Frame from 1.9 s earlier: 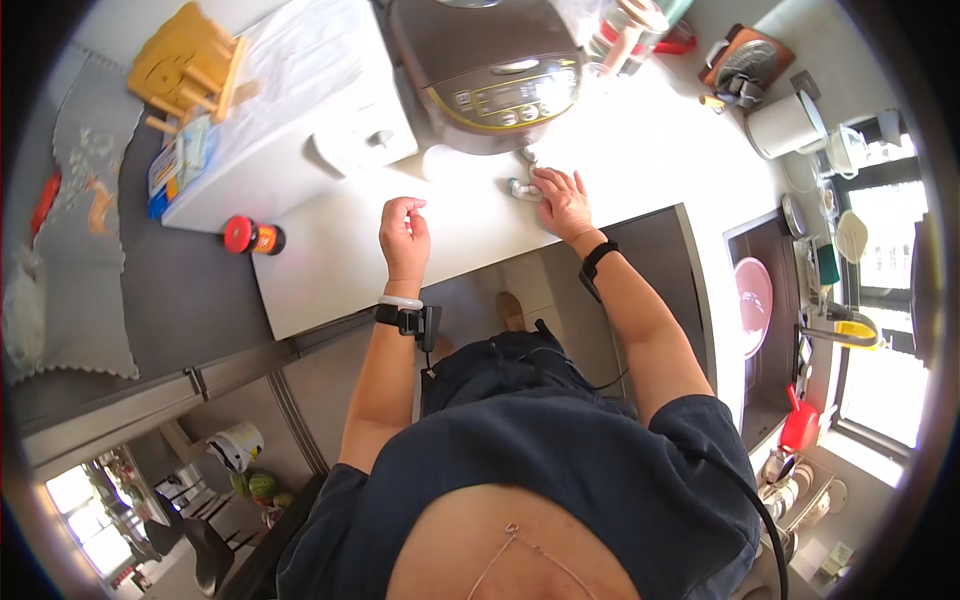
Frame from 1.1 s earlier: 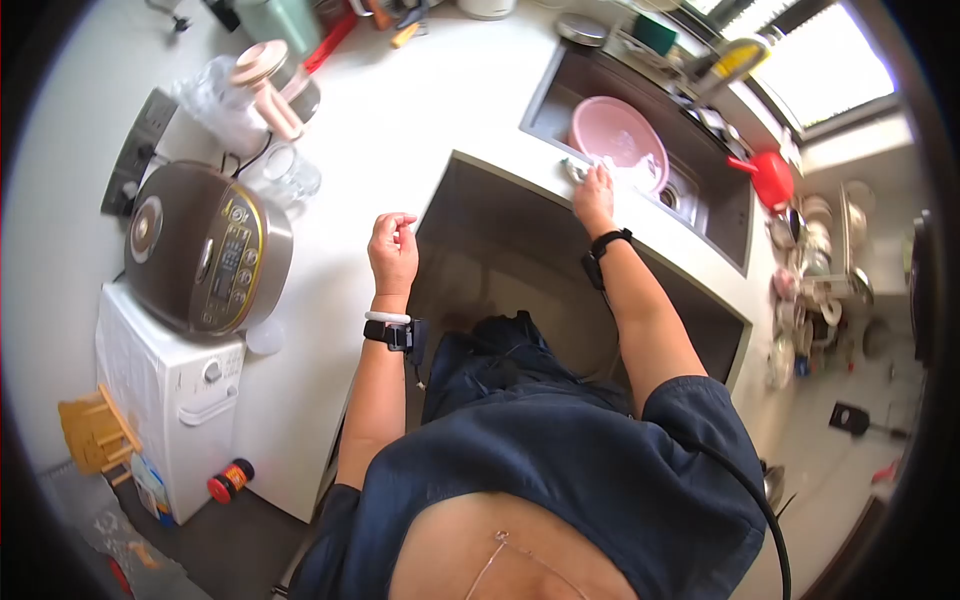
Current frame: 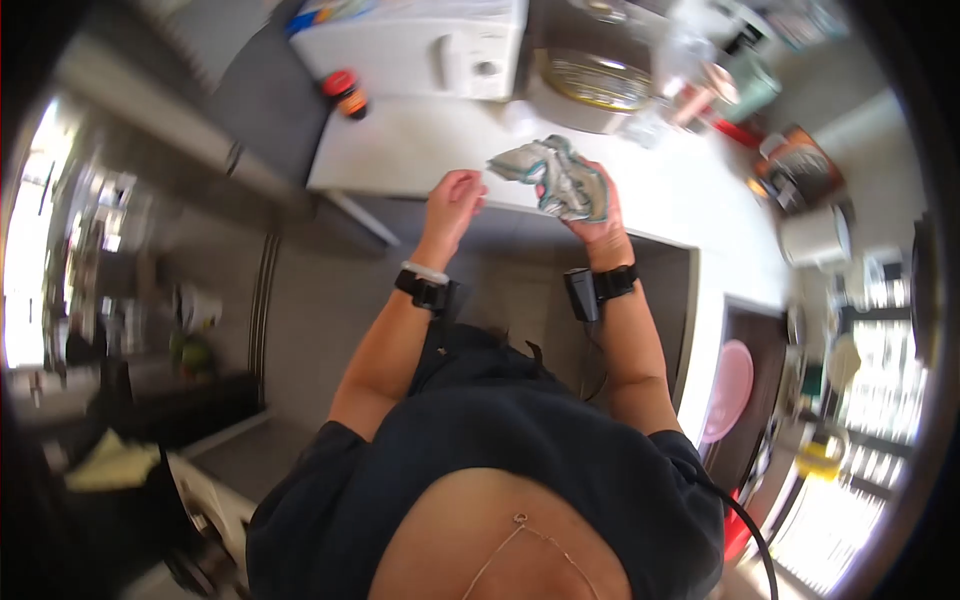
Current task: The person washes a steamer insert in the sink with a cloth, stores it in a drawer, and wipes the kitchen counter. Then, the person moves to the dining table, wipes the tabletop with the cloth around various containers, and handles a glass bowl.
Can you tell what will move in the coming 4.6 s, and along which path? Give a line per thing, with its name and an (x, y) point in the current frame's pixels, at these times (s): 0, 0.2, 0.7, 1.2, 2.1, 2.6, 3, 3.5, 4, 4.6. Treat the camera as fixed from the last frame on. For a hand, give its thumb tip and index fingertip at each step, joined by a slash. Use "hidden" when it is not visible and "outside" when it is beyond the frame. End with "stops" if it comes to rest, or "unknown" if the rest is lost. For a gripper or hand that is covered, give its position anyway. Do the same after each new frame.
white cloth with teal trim: (558, 177) (474, 202) (232, 316) (177, 338) (126, 287) (119, 261) (109, 224) (108, 194) (103, 171) (93, 203)
left hand: (479, 180)/(480, 176) (425, 219)/(433, 213) (231, 323)/(228, 307) (175, 350)/(176, 347) (114, 315)/(115, 315) (109, 279)/(108, 279) (101, 244)/(101, 246) (95, 205)/(95, 206) (92, 185)/(92, 185) (93, 218)/(92, 219)
right hand: (587, 158)/(558, 149) (486, 172)/(455, 175) (224, 310)/(221, 313) (165, 320)/(163, 322) (124, 259)/(127, 263) (121, 246)/(125, 241) (113, 205)/(114, 204) (119, 177)/(119, 172) (111, 157)/(113, 154) (91, 195)/(91, 195)

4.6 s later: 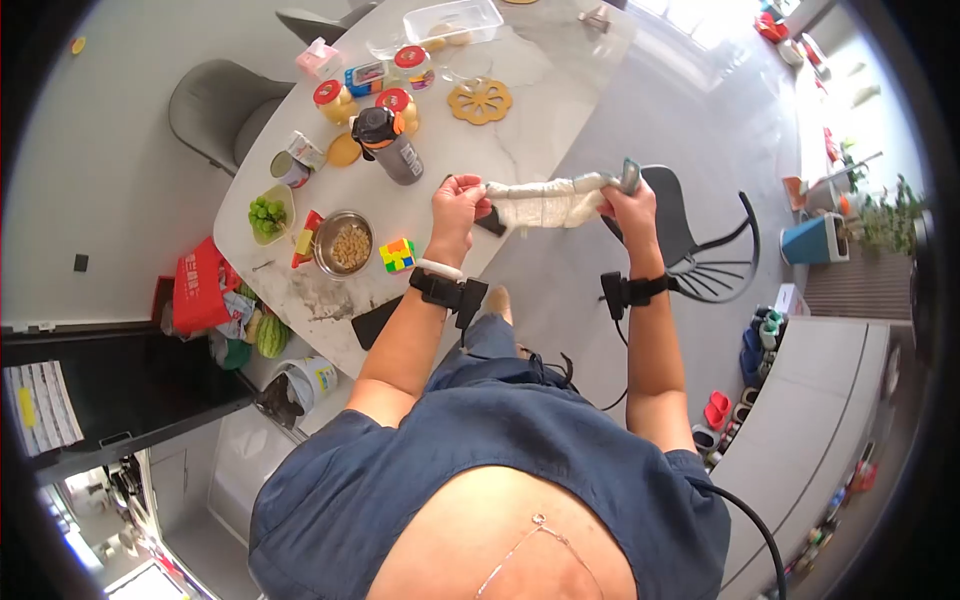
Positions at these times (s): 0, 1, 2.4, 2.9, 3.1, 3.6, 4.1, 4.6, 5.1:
white cloth with teal trim: (550, 201) (482, 139) (446, 136) (447, 142) (447, 143) (445, 131) (442, 123) (442, 126) (448, 133)
gray water bottle with black and orange lid: (390, 145) (390, 145) (350, 173) stops
crumpled white tissue: hidden (361, 126) (361, 126) (361, 126) (361, 126) (361, 126) (366, 122) (375, 150) (442, 210)
black smartphone: (490, 220) (490, 220) (490, 220) (490, 220) (490, 220) (490, 220) (490, 220) (490, 220) (478, 205)
left hand: (486, 188)/(481, 180) (463, 178)/(459, 176) (384, 167)/(343, 183) (393, 187)/(362, 202) (414, 176)/(397, 178) (364, 139)/(356, 139) (361, 118)/(362, 118) (381, 147)/(370, 152) (448, 192)/(432, 204)
right hand: (607, 186)/(610, 183) (466, 162)/(452, 138) (434, 150)/(425, 123) (444, 158)/(425, 143) (445, 159)/(426, 142) (434, 139)/(426, 112) (429, 136)/(420, 110) (429, 136)/(419, 108) (440, 146)/(427, 129)

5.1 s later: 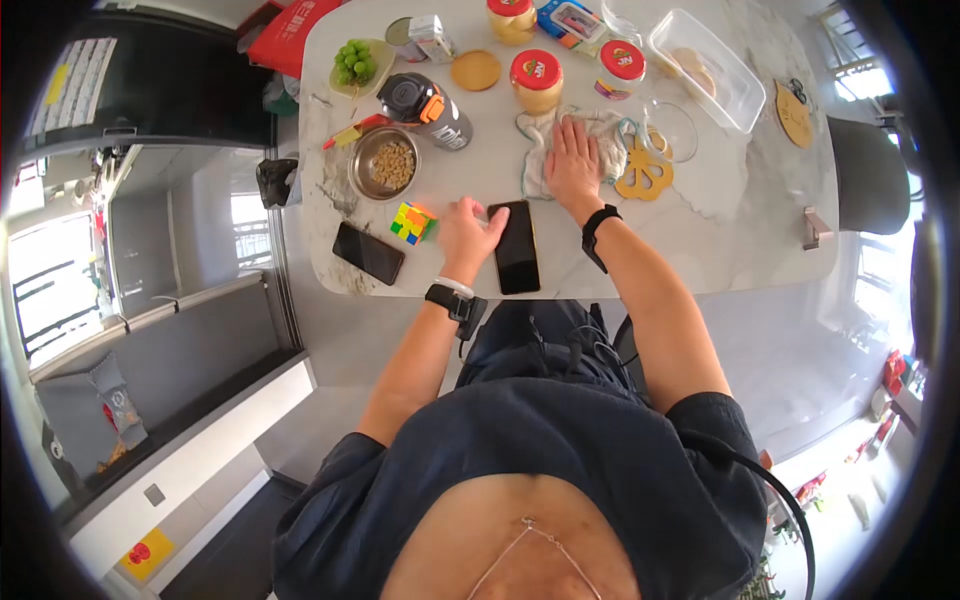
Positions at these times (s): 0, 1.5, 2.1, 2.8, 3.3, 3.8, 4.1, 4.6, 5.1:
white cloth with teal trim: (573, 150) (572, 197) (578, 191) (582, 200) stops
crumpled white tissue: (483, 214) hidden (526, 192) (270, 280) (235, 266) (220, 225) (243, 199) hidden hidden
black smartphone: (514, 246) (463, 213) (478, 210) stops
left hand: (501, 211)/(479, 203) (527, 193)/(516, 164) (524, 196)/(523, 174) (269, 280)/(268, 269) (232, 267)/(232, 260) (217, 228)/(219, 219) (221, 217)/(224, 210) (230, 224)/(235, 218) (248, 259)/(253, 251)
right hand: (552, 153)/(560, 124) (553, 239)/(543, 213) (566, 218)/(560, 196) (275, 281)/(274, 268) (238, 265)/(242, 259) (222, 222)/(227, 220) (242, 201)/(249, 198) (255, 229)/(261, 227) (256, 266)/(263, 262)

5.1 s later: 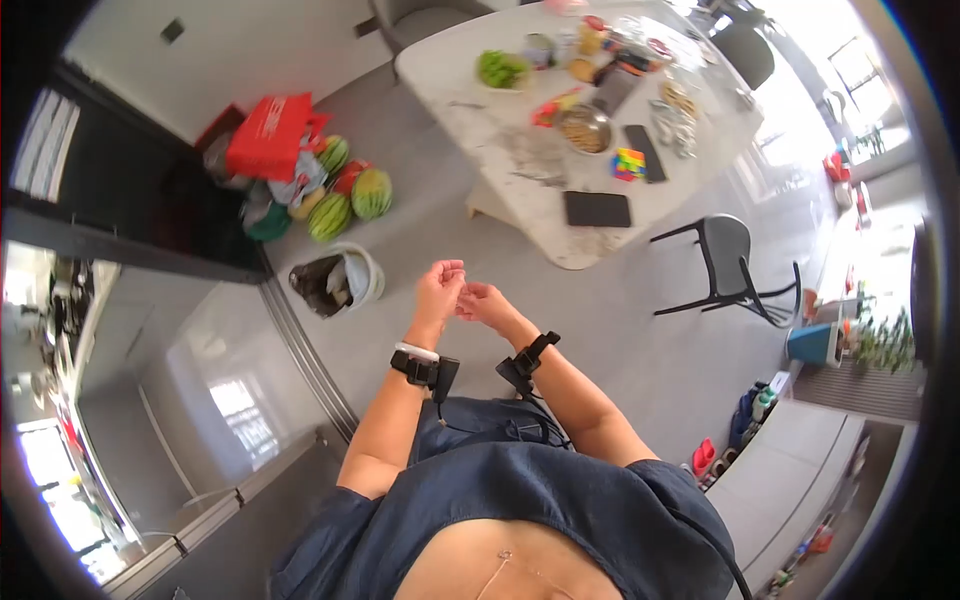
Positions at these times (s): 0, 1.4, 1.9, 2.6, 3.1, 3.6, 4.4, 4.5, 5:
clear jar with red lid and colorful label: (655, 54) (655, 54) (655, 54) (653, 57) (660, 76) (678, 72) (668, 71) stops
clear glass bowl: (678, 82) (678, 82) (678, 82) (678, 82) (678, 82) (677, 83) (676, 77) (672, 72) (658, 56)
left hand: (461, 274)/(461, 264) (680, 96)/(678, 93) (662, 95)/(656, 93) (668, 92)/(662, 90) (673, 82)/(661, 68) (688, 68)/(686, 56) (682, 64)/(677, 58) (678, 61)/(670, 58) (677, 55)/(674, 65)
right hand: (458, 295)/(455, 294) (686, 75)/(678, 76) (663, 58)/(659, 61) (660, 60)/(653, 42) (672, 81)/(663, 59) (688, 73)/(689, 60) (690, 67)/(679, 58) (688, 60)/(676, 52) (665, 39)/(657, 37)

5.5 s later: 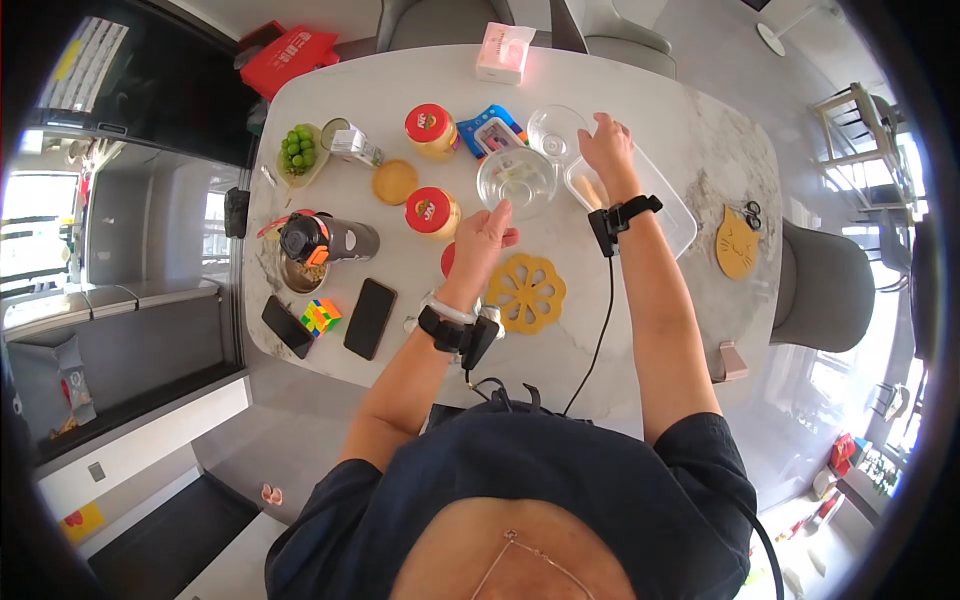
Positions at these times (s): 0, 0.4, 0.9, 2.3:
clear glass bowl: (516, 181) (489, 159) (457, 157) (383, 222)
clear glass bowl: (557, 133) (555, 134) (557, 133) (478, 254)
left hand: (505, 203)/(510, 225) (485, 187)/(495, 202) (500, 192)/(482, 199) (452, 277)/(428, 260)
right hand: (583, 129)/(598, 119) (579, 128)/(585, 135) (591, 135)/(587, 142) (548, 255)/(549, 254)

